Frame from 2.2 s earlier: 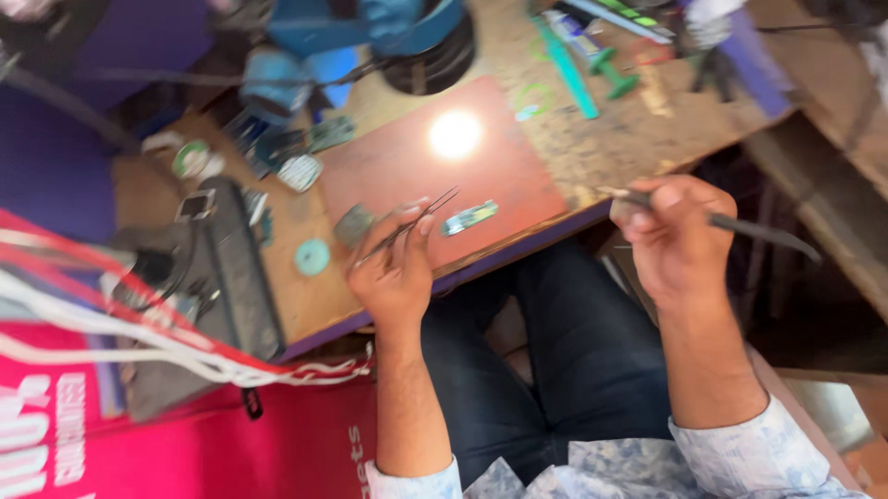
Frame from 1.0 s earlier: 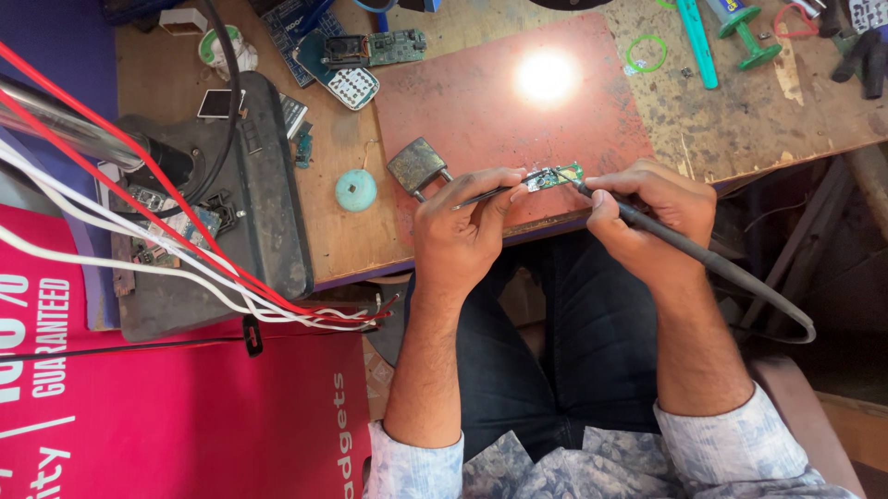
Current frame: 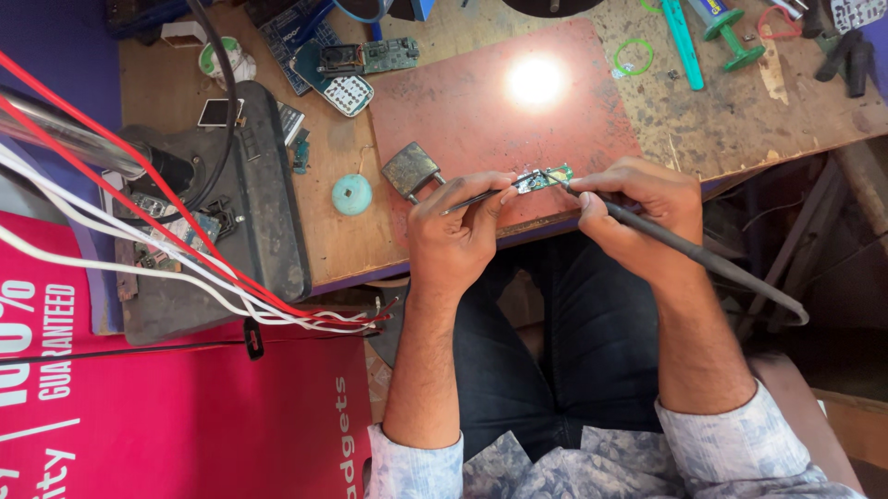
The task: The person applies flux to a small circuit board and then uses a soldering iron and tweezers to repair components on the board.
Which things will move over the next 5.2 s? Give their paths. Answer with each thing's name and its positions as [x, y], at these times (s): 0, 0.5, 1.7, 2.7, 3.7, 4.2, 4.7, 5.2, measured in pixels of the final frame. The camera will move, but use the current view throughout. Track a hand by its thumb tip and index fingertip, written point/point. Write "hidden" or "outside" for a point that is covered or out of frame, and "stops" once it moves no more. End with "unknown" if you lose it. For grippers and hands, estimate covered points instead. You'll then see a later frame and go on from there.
metal tweezers: [487, 194] [488, 194] [488, 194] [487, 195] [426, 196] stops
black soldering iron: [648, 229] [651, 222] [651, 229] [652, 235] [594, 207] [572, 230] [571, 229] [616, 194]
left hand: [509, 189]/[504, 177] [509, 189]/[504, 177] [507, 190]/[503, 177] [508, 188]/[502, 175] [446, 199]/[429, 184] [435, 195]/[419, 183] stops
right hand: [587, 196]/[581, 182] [589, 191]/[585, 178] [587, 196]/[582, 182] [589, 205]/[578, 186] [563, 184]/[555, 161] [549, 212]/[531, 192] [550, 211]/[529, 190] [548, 190]/[582, 146]

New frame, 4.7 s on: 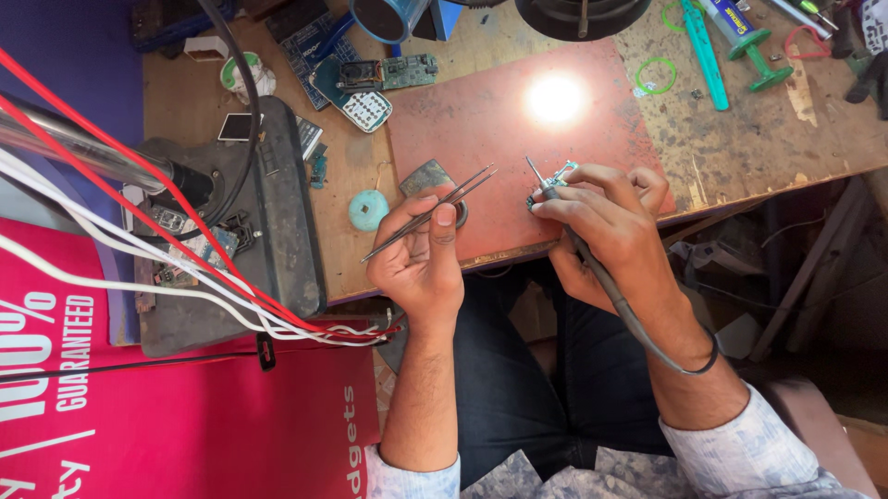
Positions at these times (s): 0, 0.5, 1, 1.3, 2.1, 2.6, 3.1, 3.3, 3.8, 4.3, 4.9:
metal tweezers: [430, 212] [434, 211] [456, 213] [471, 215] [460, 213] [453, 211] [461, 219] [463, 217] stops
black soldering iron: [583, 249] [628, 216] [609, 218] [639, 238] [594, 211] [564, 244] [631, 208] stops
small green circuit board: [552, 184] [555, 186] [532, 196] [532, 194] [513, 209] [515, 198] [521, 204] stops
left hand: [447, 212]/[432, 200] [451, 211]/[435, 199] [483, 212]/[473, 198] [495, 210]/[486, 197] [484, 203]/[471, 194] [479, 207]/[465, 194] [484, 209]/[475, 204] [485, 209]/[476, 207] [495, 211]/[483, 208] stops
right hand: [562, 231]/[541, 210] [559, 210]/[596, 168] [562, 214]/[563, 183] [591, 215]/[592, 187] [548, 211]/[555, 176] [521, 224]/[535, 193] [580, 196]/[576, 177] [585, 199]/[582, 193] [581, 197]/[578, 196] stops

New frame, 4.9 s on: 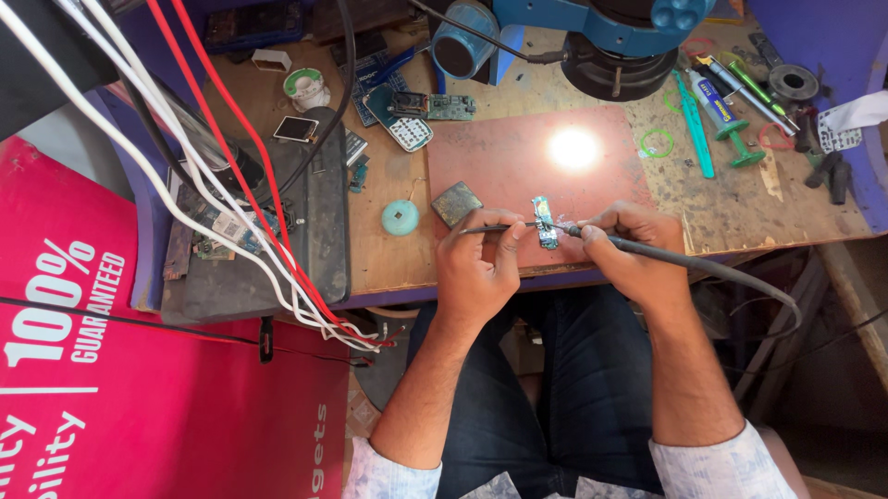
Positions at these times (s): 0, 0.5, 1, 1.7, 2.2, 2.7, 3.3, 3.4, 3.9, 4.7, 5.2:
black soldering iron: [634, 247] [657, 240] [743, 147] [720, 262] [650, 286] [645, 283] [640, 281] [640, 281] [645, 284] [645, 285] [650, 278]
flux syringe with blue label and green plunger: [717, 107] [717, 107] [714, 108] [653, 211] [589, 248] [581, 250] [575, 250] [574, 251] [574, 255] [572, 258] [577, 251]
right hand: [590, 230]/[589, 233] [619, 209]/[613, 201] [727, 134]/[738, 118] [691, 213]/[697, 213] [621, 251]/[626, 241] [617, 246]/[618, 237] [610, 248]/[614, 240] [610, 249]/[612, 239] [614, 250]/[614, 242] [615, 247]/[614, 237] [622, 240]/[622, 233]

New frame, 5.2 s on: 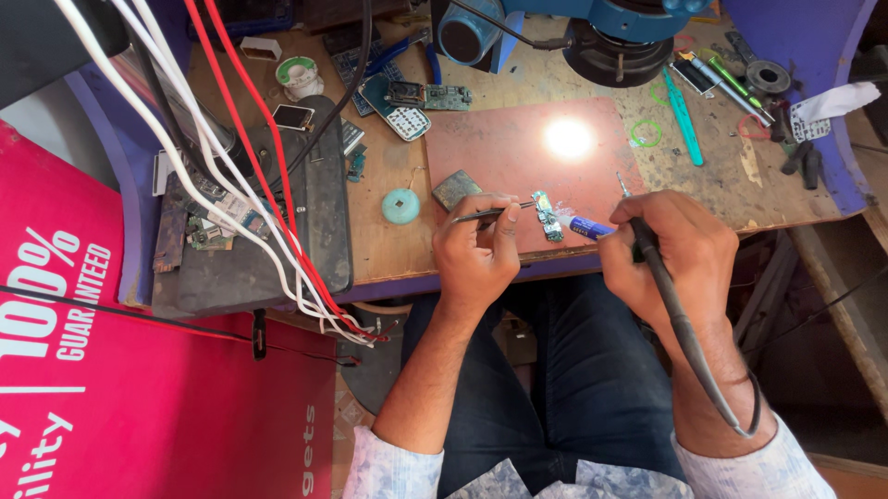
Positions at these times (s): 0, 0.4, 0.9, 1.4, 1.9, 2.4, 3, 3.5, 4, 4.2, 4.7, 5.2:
metal tweezers: [491, 211] [492, 211] [500, 214] [481, 211] [488, 212] [504, 214] [495, 214] [502, 214] [512, 210] stops
black soldering iron: [653, 261] [770, 181] [672, 223] [594, 254] [619, 236] [601, 229] [599, 229] [622, 263] [623, 270] stops
flux syringe with blue label and green plunger: [592, 229] [728, 150] [743, 106] stops
left hand: [514, 205]/[506, 203] [514, 205]/[506, 202] [519, 207]/[511, 204] [502, 208]/[493, 202] [512, 207]/[502, 202] [520, 210]/[512, 201] [515, 207]/[506, 200] [523, 209]/[516, 202] [529, 209]/[523, 198] stops
right hand: [626, 225]/[626, 218] [750, 175]/[755, 158] [637, 195]/[630, 174] [553, 251]/[552, 225] [573, 207]/[581, 185] [563, 209]/[571, 188] [565, 219]/[555, 199] [596, 239]/[601, 210] [588, 246]/[584, 221] stops

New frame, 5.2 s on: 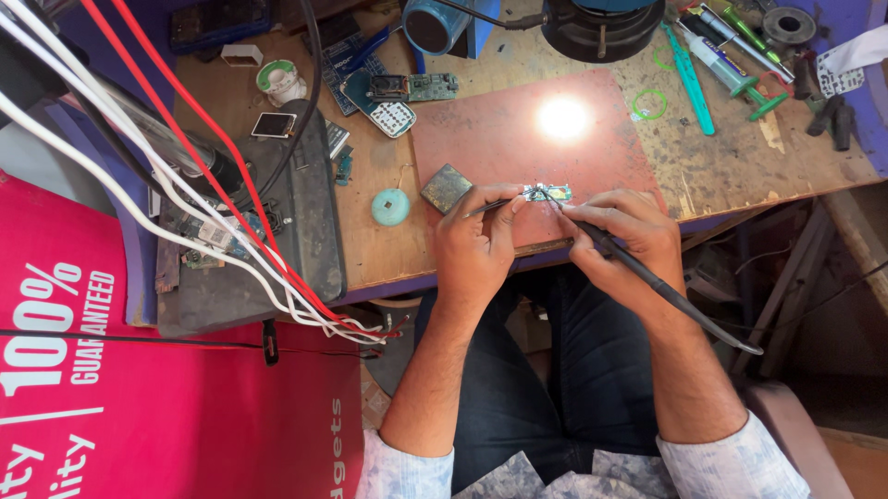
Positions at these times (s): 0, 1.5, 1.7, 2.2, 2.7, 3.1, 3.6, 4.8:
black soldering iron: [620, 254] [624, 252] [624, 252] [625, 251] [625, 255] [625, 253] [625, 254] [673, 257]
right hand: [582, 235]/[572, 206] [584, 230]/[573, 203] [584, 231]/[573, 203] [581, 232]/[573, 204] [582, 231]/[572, 205] [583, 231]/[572, 204] [583, 232]/[572, 205] [636, 223]/[630, 202]

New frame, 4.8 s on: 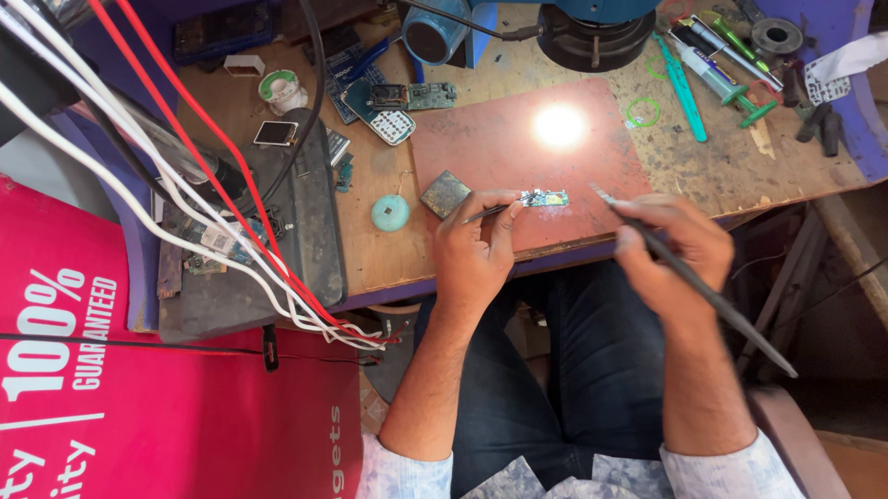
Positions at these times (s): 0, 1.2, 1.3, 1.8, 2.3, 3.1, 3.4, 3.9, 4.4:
black soldering iron: [669, 259] outside outside [623, 272] [616, 263] [616, 263] [622, 252] stops
right hand: [631, 226]/[626, 206] outside outside [586, 245]/[583, 221] [576, 237]/[571, 211] stops

